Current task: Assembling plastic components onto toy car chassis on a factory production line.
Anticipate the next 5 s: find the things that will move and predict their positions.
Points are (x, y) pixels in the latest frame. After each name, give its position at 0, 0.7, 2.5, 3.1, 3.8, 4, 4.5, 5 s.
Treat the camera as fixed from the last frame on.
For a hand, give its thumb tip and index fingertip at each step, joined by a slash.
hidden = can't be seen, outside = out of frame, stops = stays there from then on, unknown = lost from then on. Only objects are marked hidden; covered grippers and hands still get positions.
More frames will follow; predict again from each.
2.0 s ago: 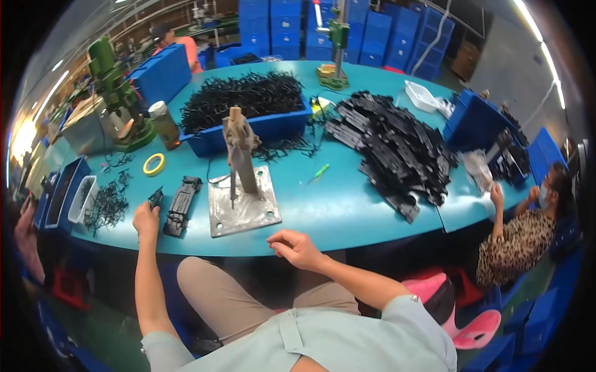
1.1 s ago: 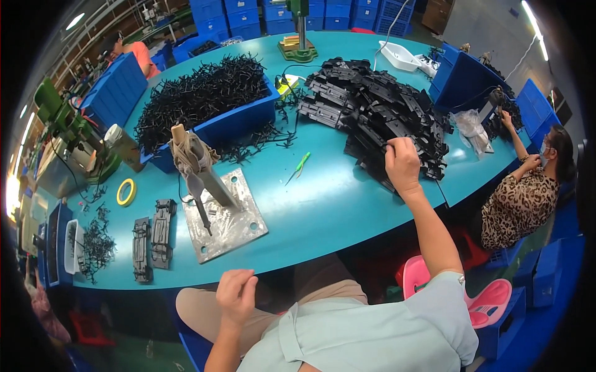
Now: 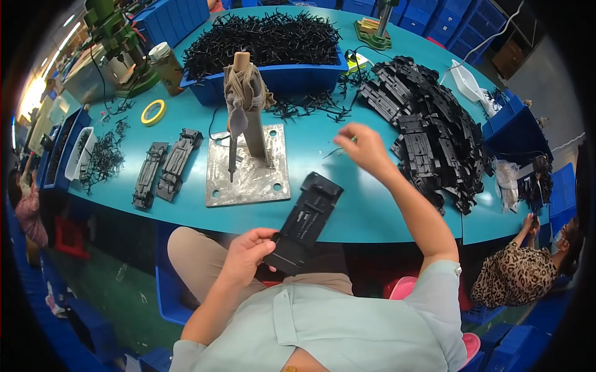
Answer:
black toy car chassis: (304, 223) (291, 219) (299, 217) (301, 217) (303, 209) (302, 208) (303, 208) (298, 209)
small black plastic component: hidden (346, 148) (295, 243) (297, 246) (306, 241) (307, 239) (307, 241) (302, 242)
left hand: (272, 243)/(278, 234) (267, 240)/(271, 234) (287, 243)/(288, 234) (289, 247)/(292, 236) (296, 237)/(293, 233) (296, 236)/(293, 232) (294, 240)/(290, 235) (288, 240)/(285, 235)
right hand: (337, 142)/(340, 137) (355, 142)/(354, 144) (312, 249)/(303, 243) (316, 252)/(306, 247) (315, 248)/(318, 234) (316, 246)/(323, 234) (318, 240)/(320, 243) (312, 243)/(319, 239)

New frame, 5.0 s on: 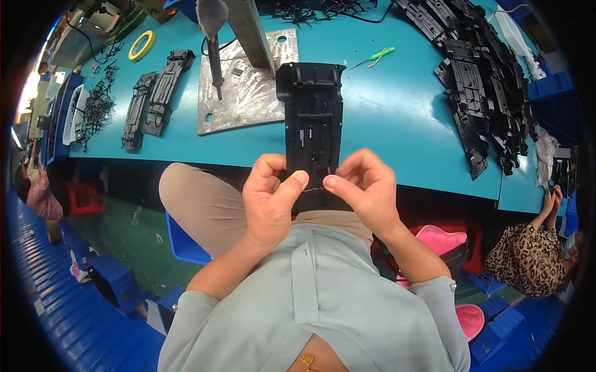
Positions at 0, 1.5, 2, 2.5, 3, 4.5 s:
black toy car chassis: (313, 134) (362, 145) (346, 153) (301, 140) (272, 121) (262, 104)
left hand: (298, 175)/(295, 168) (324, 173)/(327, 151) (301, 179)/(290, 147) (241, 147)/(258, 149) (215, 122)/(235, 122) (202, 100)/(222, 96)
right hand: (331, 180)/(340, 175) (328, 197)/(330, 165) (341, 160)/(329, 185) (294, 152)/(280, 158) (264, 129)/(249, 135) unknown

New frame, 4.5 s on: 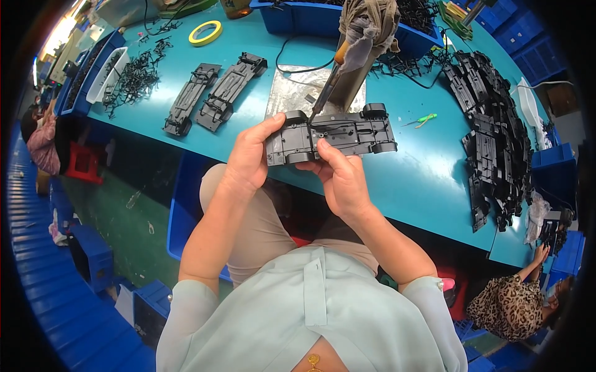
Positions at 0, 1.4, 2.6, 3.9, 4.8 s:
black toy car chassis: (330, 136) (328, 136) (330, 136) (322, 127) (320, 126)
left hand: (276, 114)/(292, 116) (274, 112)/(291, 115) (278, 112)/(292, 117) (272, 101)/(285, 104) (273, 98)/(284, 103)

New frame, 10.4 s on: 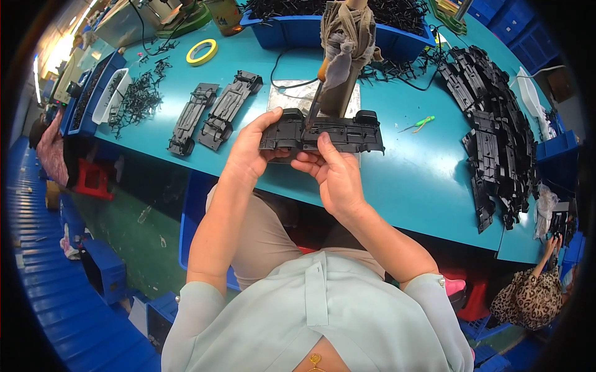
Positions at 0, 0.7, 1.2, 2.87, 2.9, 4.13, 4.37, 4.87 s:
black toy car chassis: (321, 133) (327, 166) (327, 221) (298, 225) (297, 222) (314, 210) (312, 203) (308, 197)
left hand: (275, 110)/(285, 116) (277, 144)/(292, 150) (281, 178)/(304, 171) (284, 199)/(287, 194) (282, 198)/(285, 193) (290, 168)/(299, 165) (288, 156)/(298, 155) (288, 142)/(296, 142)
right hand: (326, 132)/(305, 140) (331, 168)/(314, 176) (334, 220)/(327, 200) (318, 209)/(326, 188) (311, 214)/(319, 190) (333, 172)/(325, 166) (335, 162)/(327, 159) (336, 154)/(326, 151)

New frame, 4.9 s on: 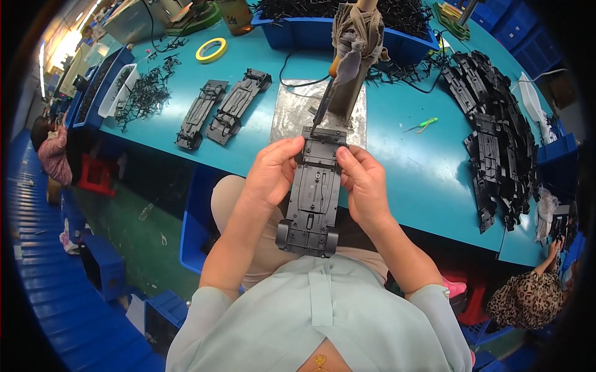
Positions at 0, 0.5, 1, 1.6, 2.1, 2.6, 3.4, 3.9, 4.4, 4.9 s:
left hand: (297, 137)/(304, 139) (299, 136)/(306, 138) (298, 136)/(305, 138) (297, 135)/(306, 138) (297, 136)/(306, 141) (289, 144)/(297, 148) (273, 143)/(286, 146) unknown

